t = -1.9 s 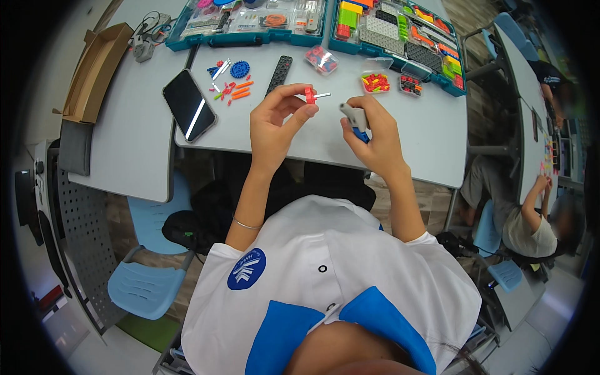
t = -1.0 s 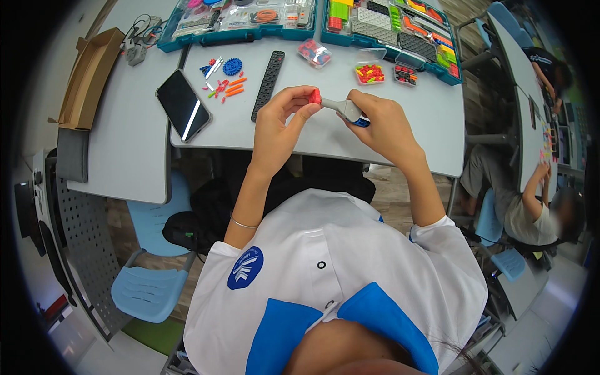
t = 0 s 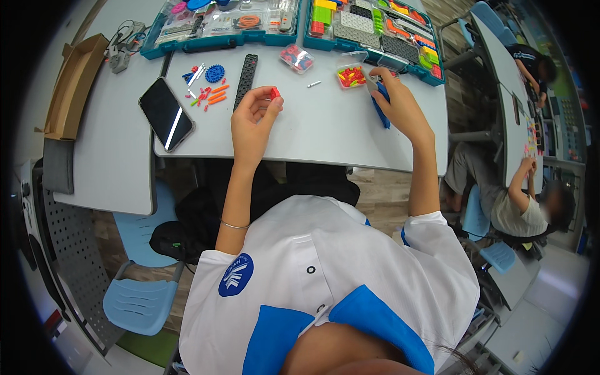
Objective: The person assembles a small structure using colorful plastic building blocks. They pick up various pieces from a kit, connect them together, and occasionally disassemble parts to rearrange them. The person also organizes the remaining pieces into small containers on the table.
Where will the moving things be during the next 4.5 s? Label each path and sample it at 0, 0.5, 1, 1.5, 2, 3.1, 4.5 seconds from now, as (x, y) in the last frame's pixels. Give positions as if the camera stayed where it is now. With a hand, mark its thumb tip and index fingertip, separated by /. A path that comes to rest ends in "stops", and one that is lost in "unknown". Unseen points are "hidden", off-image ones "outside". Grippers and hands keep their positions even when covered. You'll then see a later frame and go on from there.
small red plastic block: (275, 94) (279, 96) (277, 92) (326, 109) (436, 65) (435, 62) hidden
gray pliers with blue handles: (378, 95) (384, 99) (380, 85) (353, 113) (447, 64) stops
left hand: (280, 100)/(275, 91) (283, 102)/(278, 93) (279, 99)/(278, 87) (321, 108)/(323, 104) (267, 88)/(265, 76) (264, 88)/(264, 79) (268, 90)/(269, 84)
right hand: (374, 91)/(373, 74) (384, 98)/(364, 72) (370, 90)/(369, 78) (337, 117)/(340, 110) (441, 65)/(444, 58) (441, 64)/(443, 55) (440, 72)/(441, 64)

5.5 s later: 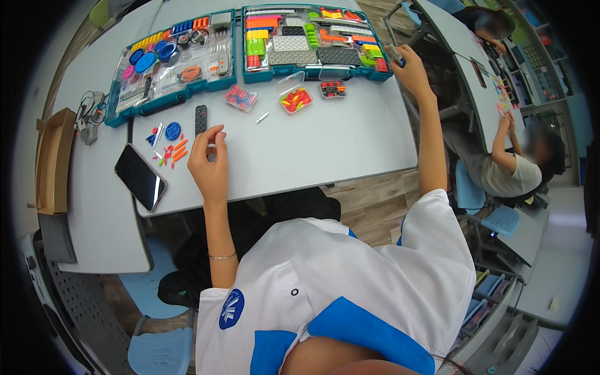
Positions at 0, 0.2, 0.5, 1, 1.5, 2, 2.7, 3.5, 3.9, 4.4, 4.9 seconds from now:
gray pliers with blue handles: (396, 55) (379, 66) (267, 121) (334, 89) (345, 72) (353, 85) (347, 90) (333, 120) (296, 129) (302, 129) (302, 133)
long black perforated beam: (201, 124) (201, 124) (201, 124) (204, 129) (210, 133) (241, 123) (264, 138) (278, 138) (261, 134) (274, 141) (271, 144)
left hand: (220, 135)/(222, 128) (222, 134)/(221, 127) (216, 142)/(209, 130) (215, 143)/(203, 131) (217, 143)/(205, 130) (244, 148)/(228, 126) (268, 154)/(256, 131) (281, 156)/(270, 130) (262, 145)/(260, 121) (277, 146)/(275, 118) (273, 145)/(279, 119)
right hand: (390, 62)/(388, 51) (364, 69)/(363, 61) (280, 122)/(277, 117) (328, 97)/(329, 89) (341, 80)/(343, 73) (337, 88)/(339, 83) (341, 94)/(343, 87) (316, 119)/(318, 114) (288, 133)/(293, 122) (294, 133)/(300, 124) (294, 138)/(298, 130)

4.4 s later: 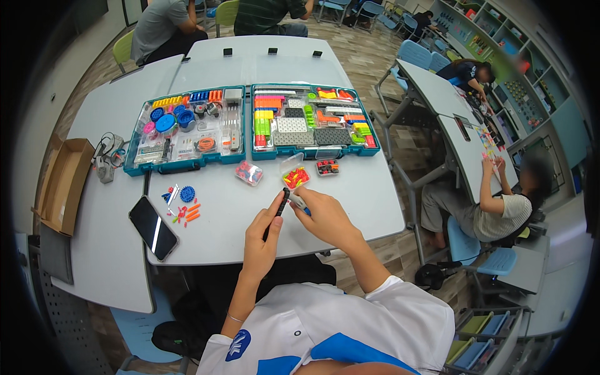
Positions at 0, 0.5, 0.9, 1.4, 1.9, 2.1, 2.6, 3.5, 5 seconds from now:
gray pliers with blue handles: (300, 203) (300, 207) (297, 210) (290, 212) (315, 181) (314, 182) (314, 181) (305, 175) (366, 122)
long black perforated beam: (277, 214) (274, 216) (271, 215) (269, 215) (235, 206) (242, 207) (243, 207) (245, 208) (318, 97)
left hand: (279, 217)/(278, 193) (276, 217)/(281, 195) (272, 218)/(275, 195) (269, 218)/(273, 196) (240, 207)/(236, 187) (248, 209)/(244, 189) (250, 211)/(244, 191) (250, 212)/(245, 194) (311, 101)/(315, 94)
right hand: (293, 207)/(298, 199) (293, 211)/(297, 204) (291, 215)/(296, 209) (279, 218)/(291, 217) (305, 187)/(313, 170) (307, 189)/(310, 169) (306, 188)/(303, 169) (303, 181)/(298, 152) (362, 125)/(365, 118)

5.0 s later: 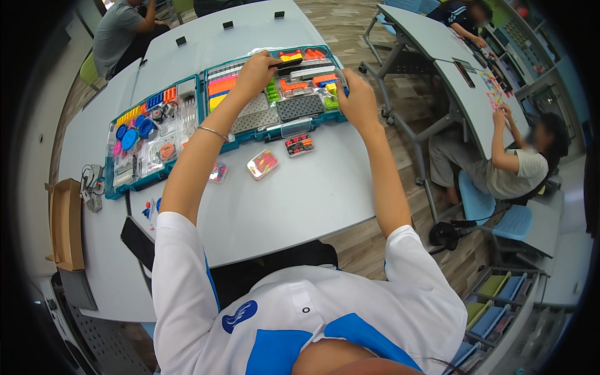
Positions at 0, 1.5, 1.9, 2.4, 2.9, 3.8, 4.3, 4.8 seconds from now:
gray pliers with blue handles: (342, 82) (351, 78) (320, 101) (321, 165) (317, 149) (169, 114) (168, 110) (197, 126)
clear box of red and yellow pins: (262, 164) (262, 164) (262, 164) (262, 167) (183, 167) (151, 147) (153, 143) (147, 147)
clear box of black and red pins: (299, 144) (299, 144) (299, 144) (297, 147) (294, 155) (169, 128) (170, 125) (165, 139)
left hand: (276, 68)/(280, 60) (315, 71)/(309, 50) (268, 155)/(260, 138) (267, 177)/(258, 156) (187, 172)/(172, 152) (165, 150)/(160, 142) (169, 152)/(163, 145) (192, 163)/(186, 151)
right hand: (338, 85)/(340, 77) (349, 82)/(352, 78) (309, 108)/(306, 93) (321, 168)/(308, 150) (308, 160)/(305, 138) (174, 138)/(167, 107) (181, 134)/(171, 108) (195, 139)/(190, 122)

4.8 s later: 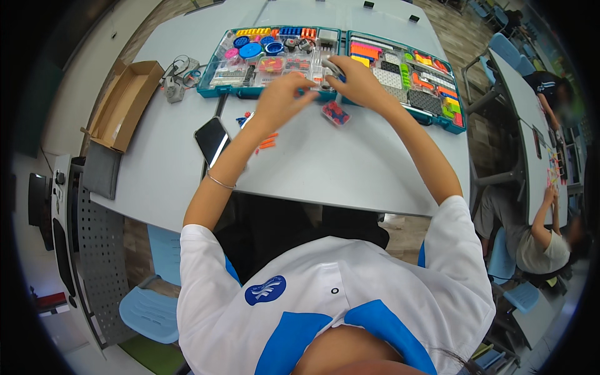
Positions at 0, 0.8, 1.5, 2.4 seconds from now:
gray pliers with blue handles: (334, 70) (372, 124) (369, 125) (386, 130)
clear box of pink and blue pins: (335, 113) (342, 115) (264, 76) (267, 79)
left hand: (317, 98)/(313, 85) (342, 132)/(329, 112) (282, 73)/(252, 63) (247, 157)/(204, 153)
right hand: (327, 80)/(327, 63) (363, 126)/(365, 116) (363, 128)/(364, 117) (337, 136)/(337, 121)

